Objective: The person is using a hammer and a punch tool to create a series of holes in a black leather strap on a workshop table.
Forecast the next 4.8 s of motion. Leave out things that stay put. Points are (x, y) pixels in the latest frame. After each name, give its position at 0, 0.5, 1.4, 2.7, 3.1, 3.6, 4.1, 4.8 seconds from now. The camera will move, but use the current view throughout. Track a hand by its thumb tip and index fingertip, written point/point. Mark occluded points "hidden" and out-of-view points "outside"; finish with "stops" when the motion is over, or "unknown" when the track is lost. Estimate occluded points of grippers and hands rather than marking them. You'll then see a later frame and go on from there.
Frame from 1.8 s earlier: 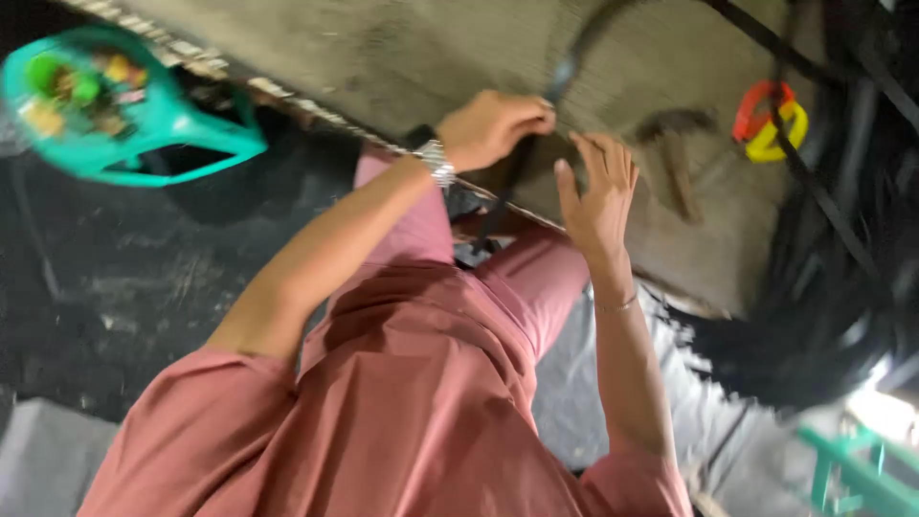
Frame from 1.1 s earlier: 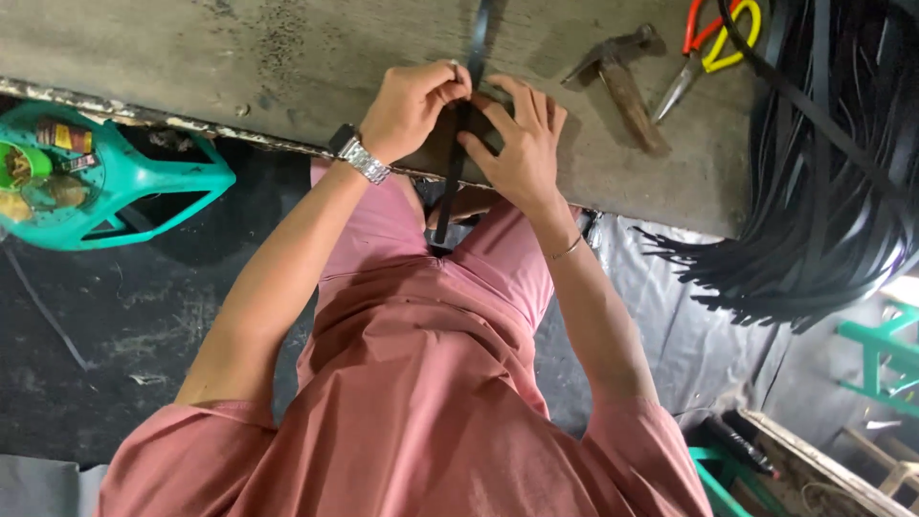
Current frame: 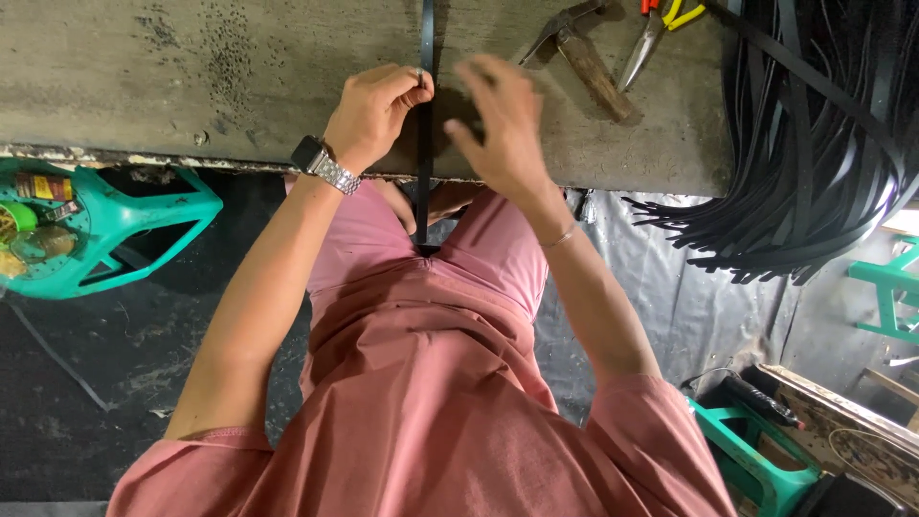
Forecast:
wooden-handled claw hammer: (582, 55) (573, 49) (477, 83) (477, 93) (734, 106) (589, 37) (580, 62) (580, 62)
thin metal hole punch: (421, 80) (427, 85) (436, 85) (427, 92) (436, 79) (440, 91) (436, 90) (393, 50)
black leather strap: (427, 75) (425, 70) (422, 71) (421, 59) (420, 55) (424, 63) (426, 61) (420, 65)
left hand: (422, 87)/(421, 102) (434, 96)/(432, 94) (450, 87)/(454, 83) (449, 94)/(439, 106) (451, 91)/(439, 98) (450, 97)/(448, 102) (440, 93)/(439, 97) (406, 37)/(417, 56)
right hand: (451, 119)/(457, 67) (578, 81)/(594, 64) (475, 125)/(499, 134) (474, 131)/(495, 152) (505, 146)/(532, 161) (573, 70)/(597, 69) (435, 113)/(430, 71) (420, 130)/(428, 80)

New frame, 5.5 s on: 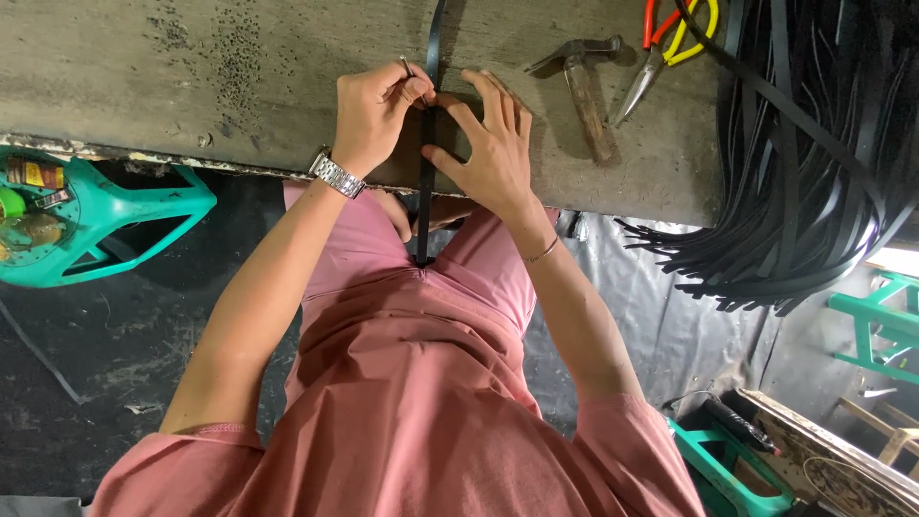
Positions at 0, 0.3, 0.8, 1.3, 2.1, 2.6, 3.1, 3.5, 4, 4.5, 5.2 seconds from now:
wooden-handled claw hammer: (584, 90) (584, 90) (582, 87) (520, 103) (604, 63) (599, 93) (599, 93) (599, 93) (599, 93) (599, 93) (594, 102)
thin metal hole punch: (412, 78) (416, 78) (429, 97) (439, 99) (437, 92) (437, 99) (402, 58) (413, 76) (419, 79) (430, 90) (423, 89)
left hand: (429, 75)/(431, 92) (433, 80)/(433, 92) (440, 102)/(440, 114) (444, 106)/(447, 110) (444, 106)/(441, 113) (446, 108)/(444, 106) (410, 48)/(413, 58) (427, 77)/(427, 88) (426, 78)/(432, 90) (439, 96)/(438, 98) (433, 95)/(429, 109)
right hand: (425, 144)/(445, 107) (423, 145)/(444, 107) (569, 103)/(604, 89) (506, 137)/(520, 138) (588, 89)/(616, 93) (427, 128)/(434, 76) (421, 149)/(432, 92) (419, 148)/(439, 91) (418, 147)/(440, 92) (421, 150)/(438, 90) (577, 120)/(612, 93)

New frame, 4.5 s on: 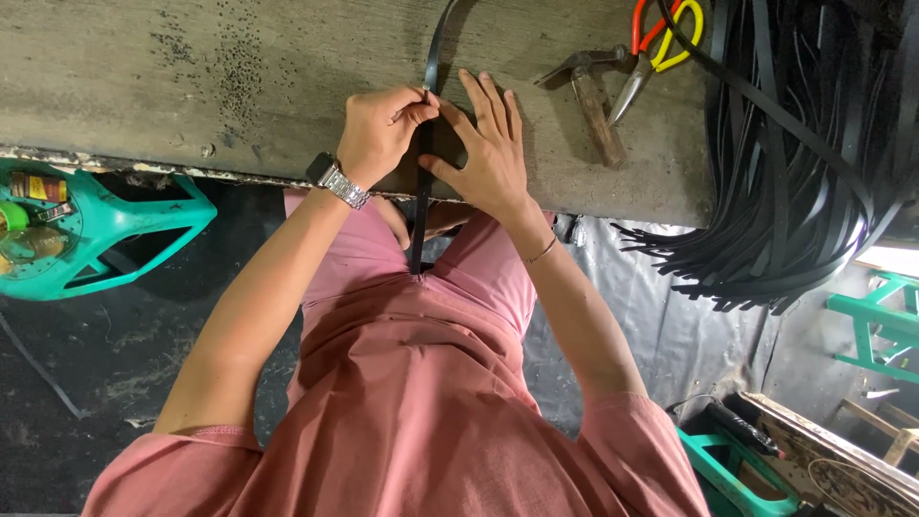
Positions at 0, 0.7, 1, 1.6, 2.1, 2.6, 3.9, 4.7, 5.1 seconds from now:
wooden-handled claw hammer: (592, 98) (586, 108) (588, 102) (588, 102) (588, 102) (588, 102) (588, 102) (586, 100) (555, 115)
right hand: (419, 157)/(435, 99) (570, 125)/(603, 98) (461, 136)/(476, 106) (414, 151)/(433, 108) (415, 152)/(432, 107) (413, 152)/(434, 105) (416, 157)/(440, 111) (576, 111)/(605, 112) (538, 139)/(560, 158)

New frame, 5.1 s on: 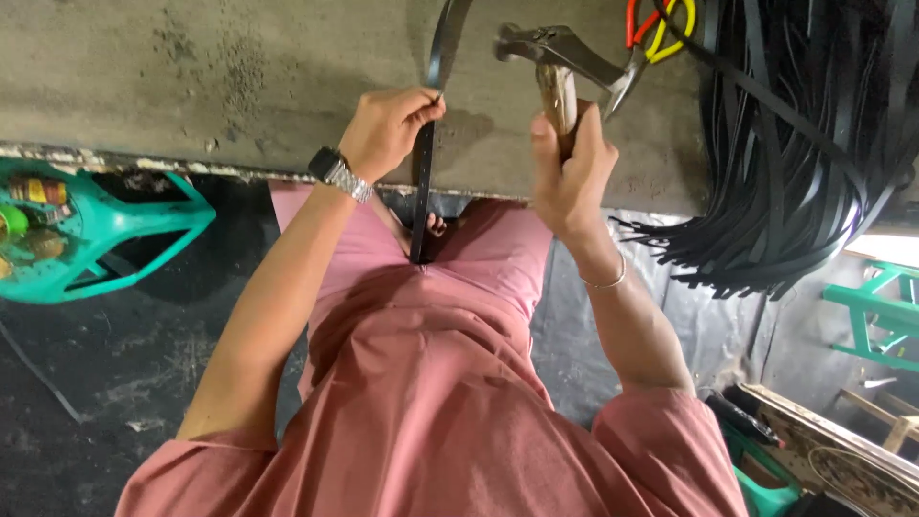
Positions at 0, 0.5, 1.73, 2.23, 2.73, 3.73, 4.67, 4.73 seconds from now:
wooden-handled claw hammer: (559, 98) (480, 105) (563, 97) (583, 67) stops
thin metal hole punch: (437, 101) (437, 101) (440, 88) (440, 100) (380, 47) (409, 93) (415, 97) (417, 97)
left hand: (441, 108)/(441, 109) (447, 105)/(428, 118) (444, 110)/(443, 113) (448, 112)/(449, 114) (395, 56)/(409, 67) (420, 84)/(425, 98) (426, 95)/(432, 105) (427, 95)/(432, 105)
right hand: (542, 122)/(563, 142) (477, 136)/(499, 140) (595, 141)/(572, 136) (551, 91)/(583, 59) (423, 134)/(430, 88) (419, 157)/(432, 84) stops

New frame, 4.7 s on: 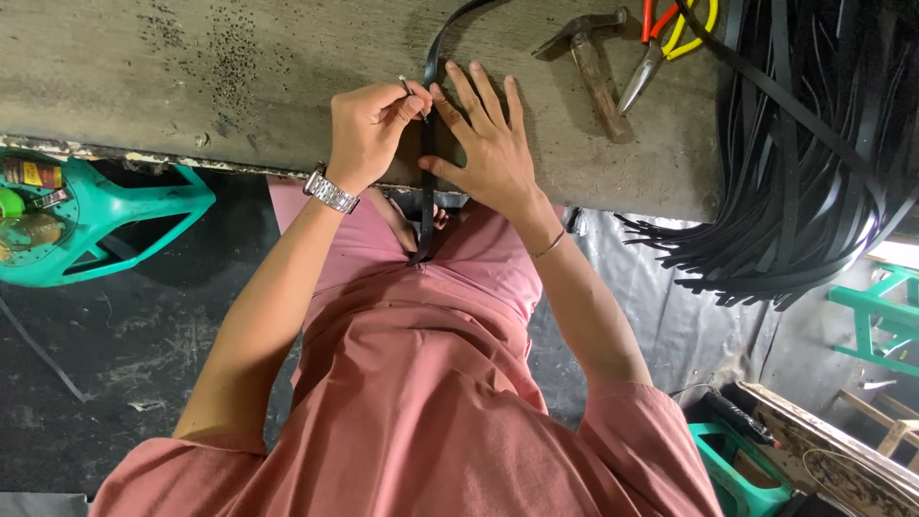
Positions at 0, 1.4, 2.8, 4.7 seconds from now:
wooden-handled claw hammer: (592, 69) (592, 69) (592, 69) (494, 139)
thin metal hole punch: (414, 98) (418, 101) (421, 103) (436, 116)
left hand: (424, 97)/(430, 105) (428, 98)/(429, 114) (425, 104)/(432, 121) (440, 116)/(428, 137)
right hand: (415, 161)/(431, 85) (414, 163)/(432, 90) (426, 160)/(443, 114) (496, 175)/(512, 184)

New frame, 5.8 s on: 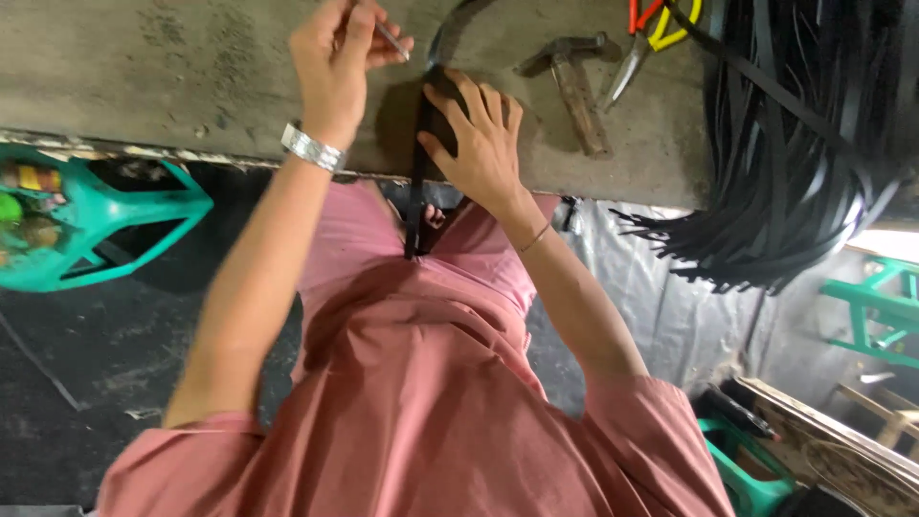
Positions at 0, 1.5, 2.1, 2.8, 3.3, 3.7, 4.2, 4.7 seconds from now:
wooden-handled claw hammer: (573, 85) (572, 80) (503, 89) (586, 56) (581, 64) stops
thin metal hole punch: (388, 36) (433, 88) (440, 88) (435, 87) (433, 94) (400, 25) (424, 54) (424, 56)
left hand: (378, 19)/(393, 34) (437, 95)/(439, 95) (445, 97)/(441, 98) (437, 96)/(438, 100) (439, 97)/(434, 96) (402, 21)/(412, 34) (429, 52)/(434, 66) (424, 55)/(434, 67)
right hand: (426, 138)/(435, 93) (550, 87)/(601, 71) (491, 134)/(514, 124) (569, 85)/(591, 96) (427, 109)/(438, 51) (420, 119)/(438, 50) stops

